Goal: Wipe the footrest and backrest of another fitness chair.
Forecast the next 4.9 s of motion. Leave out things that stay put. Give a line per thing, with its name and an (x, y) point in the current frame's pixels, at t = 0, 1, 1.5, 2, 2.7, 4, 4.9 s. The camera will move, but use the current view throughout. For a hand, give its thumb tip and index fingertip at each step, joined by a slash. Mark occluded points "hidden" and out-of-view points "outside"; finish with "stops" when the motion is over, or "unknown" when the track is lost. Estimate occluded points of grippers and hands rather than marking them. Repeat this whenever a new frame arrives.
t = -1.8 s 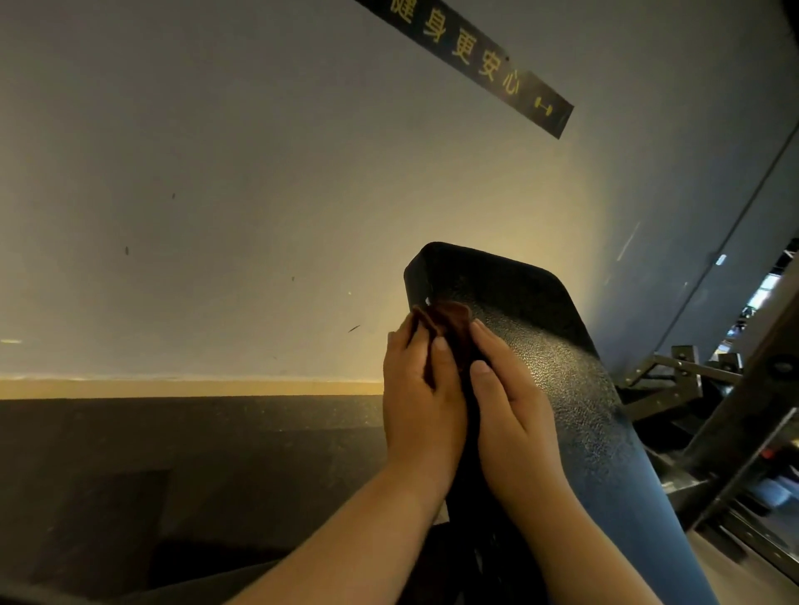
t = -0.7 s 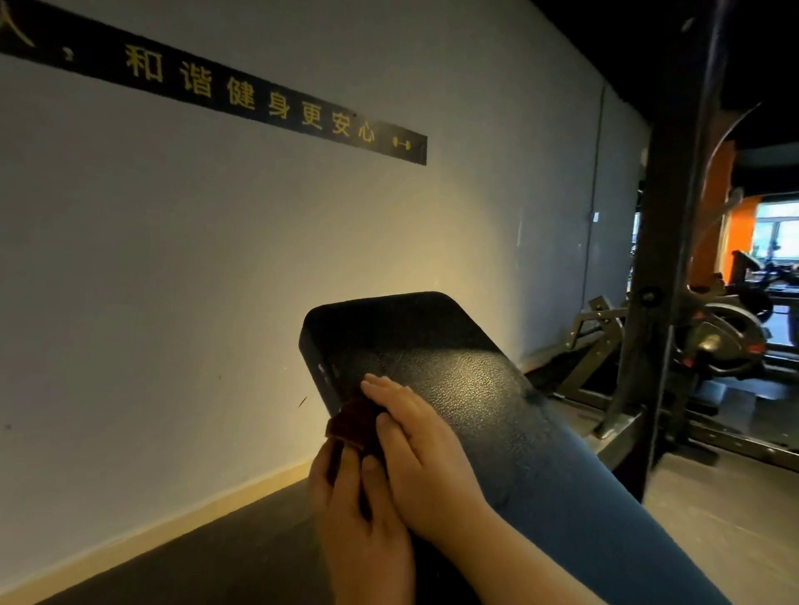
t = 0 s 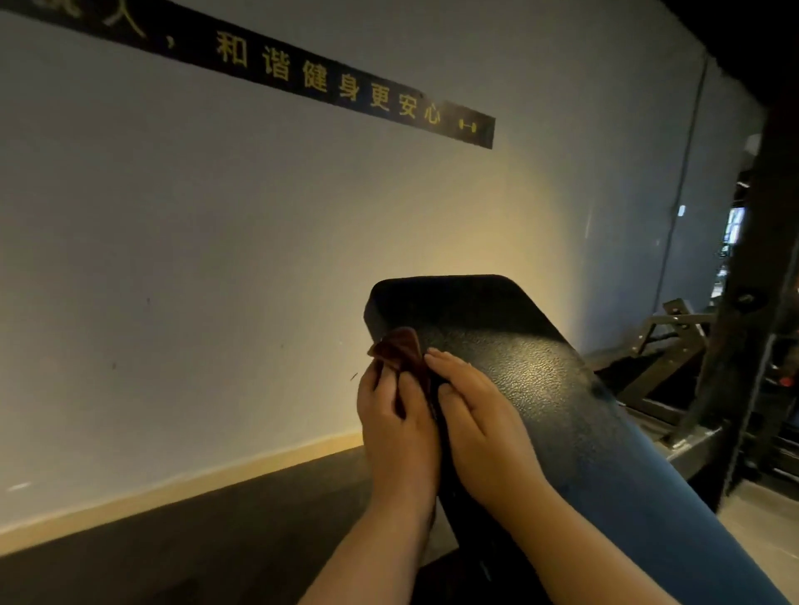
dark red-brown cleaning cloth: (401, 353) (405, 382) (396, 348) (389, 333) (407, 372) (398, 352) (408, 381)
left hand: (401, 370)/(404, 353) (407, 392)/(409, 370) (393, 355)/(397, 336) (386, 343)/(387, 326) (410, 386)/(410, 353) (395, 365)/(400, 339) (411, 401)/(408, 364)
right hand: (443, 383)/(421, 349) (435, 367)/(414, 339) stops

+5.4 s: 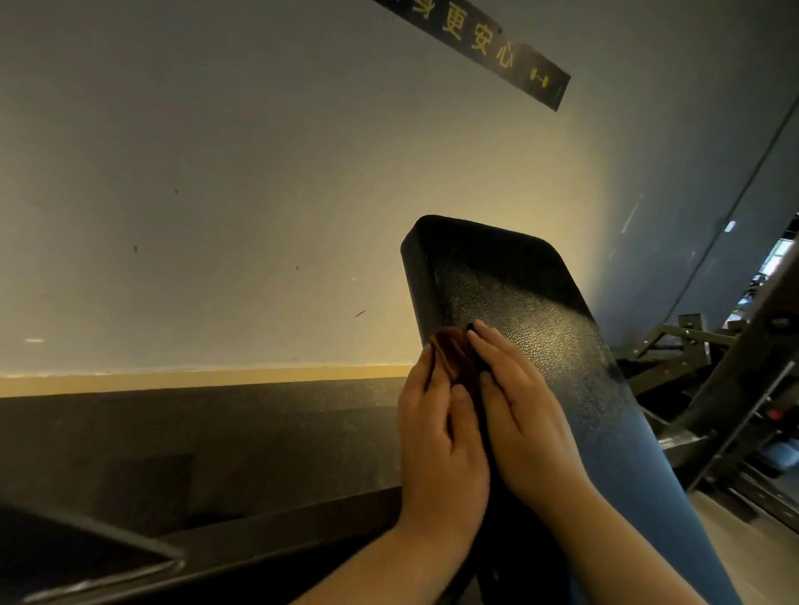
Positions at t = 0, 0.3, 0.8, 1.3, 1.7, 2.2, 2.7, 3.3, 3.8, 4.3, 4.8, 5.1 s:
dark red-brown cleaning cloth: (453, 355) (450, 335) (451, 331) (450, 346) (458, 360) (455, 355) (459, 366) (479, 431) (473, 422) (457, 371) (460, 377) (481, 446)
left hand: (459, 385)/(451, 342) (446, 349)/(447, 318) (451, 348)/(449, 313) (452, 368)/(453, 333) (457, 378)/(457, 341) (450, 372)/(446, 335) (457, 391)/(457, 351) (486, 472)/(474, 410) (479, 449)/(473, 396) (456, 390)/(456, 354) (460, 400)/(460, 360) (488, 483)/(481, 422)
right hand: (484, 370)/(470, 327) (488, 373)/(470, 331) (492, 376)/(474, 336) (487, 403)/(474, 354) (496, 412)/(481, 362) (498, 414)/(480, 366) (502, 412)/(481, 369) (504, 413)/(482, 372) (512, 447)/(492, 394) (513, 453)/(492, 399) (515, 451)/(491, 400) (515, 473)/(494, 417)

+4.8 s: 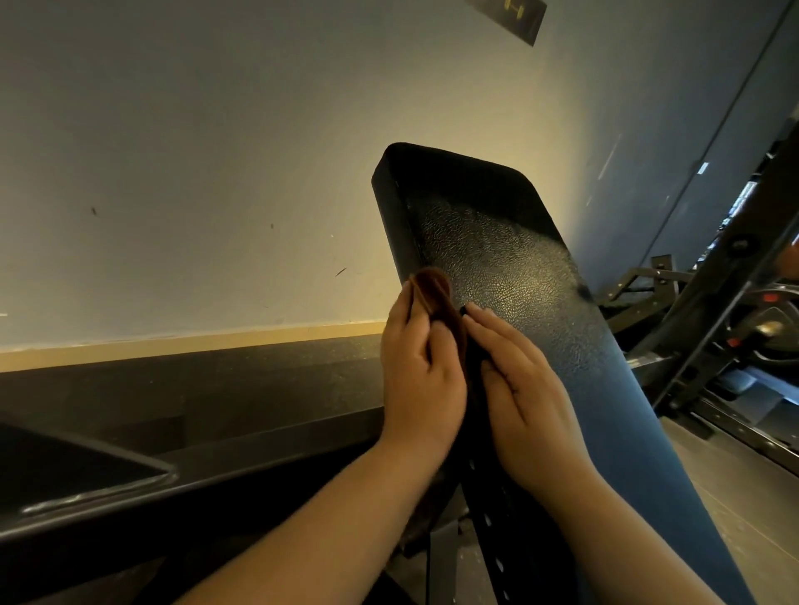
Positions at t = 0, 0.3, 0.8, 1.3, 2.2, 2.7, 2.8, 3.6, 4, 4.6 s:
dark red-brown cleaning cloth: (434, 298) (455, 356) (456, 357) (459, 366) (466, 387) (450, 344) (441, 330) (461, 370) (463, 387) (448, 350)
left hand: (435, 319)/(434, 282) (463, 387)/(455, 335) (460, 384)/(443, 329) (459, 399)/(446, 344) (466, 415)/(457, 363) (447, 360)/(446, 323) (442, 348)/(441, 311) (457, 392)/(448, 343) (472, 426)/(449, 362) (457, 376)/(437, 323)
right hand: (487, 358)/(464, 315) (487, 378)/(467, 330) (497, 391)/(474, 342) (500, 393)/(475, 345) (500, 389)/(476, 346) (500, 399)/(474, 348) (503, 414)/(475, 360) (508, 427)/(486, 372) (510, 428)/(487, 374) (482, 368)/(463, 316)

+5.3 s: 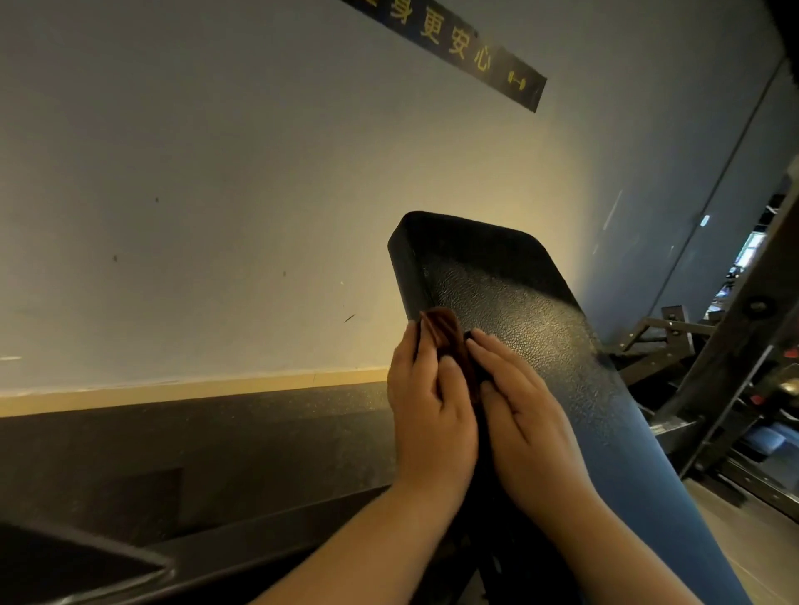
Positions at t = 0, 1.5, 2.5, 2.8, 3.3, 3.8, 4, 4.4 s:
dark red-brown cleaning cloth: (444, 341) (465, 431) (485, 539) (476, 494) (483, 530) (494, 563) outside outside
left hand: (441, 354)/(434, 316) (478, 472)/(457, 408) (503, 587)/(475, 518) (477, 522)/(456, 456) (485, 559)/(462, 487) outside/(479, 535) outside/(493, 565) outside
right hand: (485, 380)/(466, 337) (513, 465)/(494, 407) (544, 564)/(522, 492) (540, 567)/(522, 494) (545, 574)/(527, 501) outside/(537, 530) outside/(538, 525) outside/(546, 551)

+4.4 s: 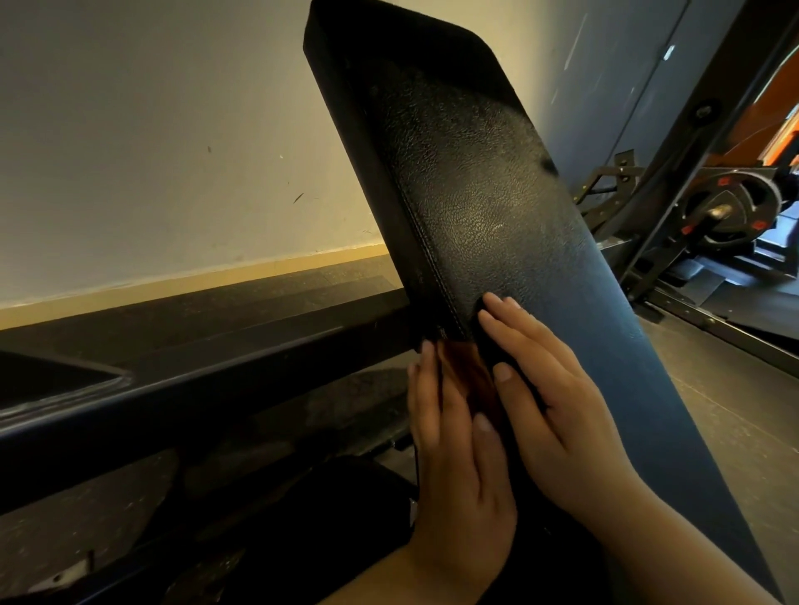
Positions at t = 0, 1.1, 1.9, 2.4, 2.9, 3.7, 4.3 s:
dark red-brown cleaning cloth: (466, 375) (464, 326) (484, 423) (498, 451) (492, 435) (495, 462) (550, 553)
left hand: (486, 410)/(453, 349) (465, 361)/(446, 303) (500, 459)/(463, 389) (517, 486)/(483, 416) (506, 465)/(471, 395) (518, 501)/(478, 432) outside/(542, 526)
right hand: (503, 368)/(483, 311) (507, 365)/(485, 316) (524, 406)/(501, 350) (541, 429)/(514, 376) (544, 435)/(518, 381) (578, 472)/(547, 425) (582, 475)/(551, 432)

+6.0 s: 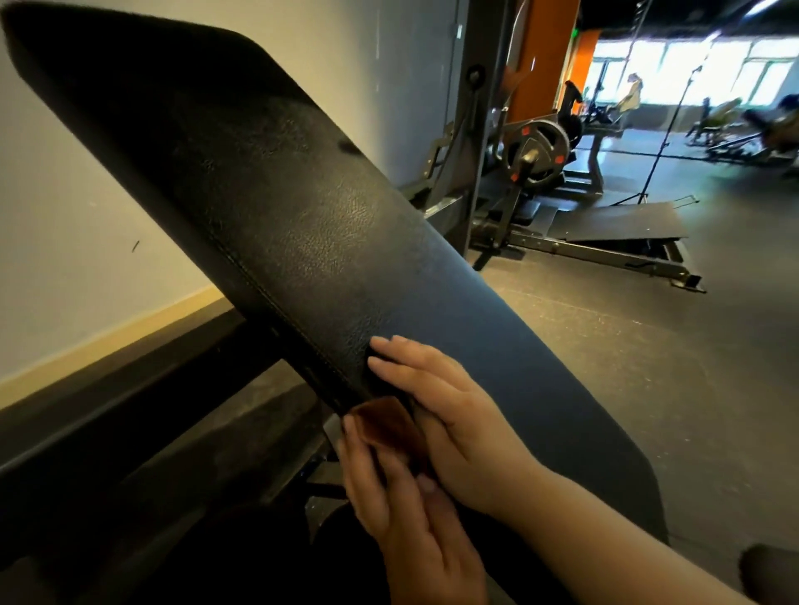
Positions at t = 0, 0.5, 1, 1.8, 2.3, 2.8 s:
right hand: (418, 390)/(377, 356) (426, 392)/(384, 357) (442, 408)/(399, 374) (463, 422)/(420, 391) (469, 421)/(425, 387) (457, 416)/(419, 394)

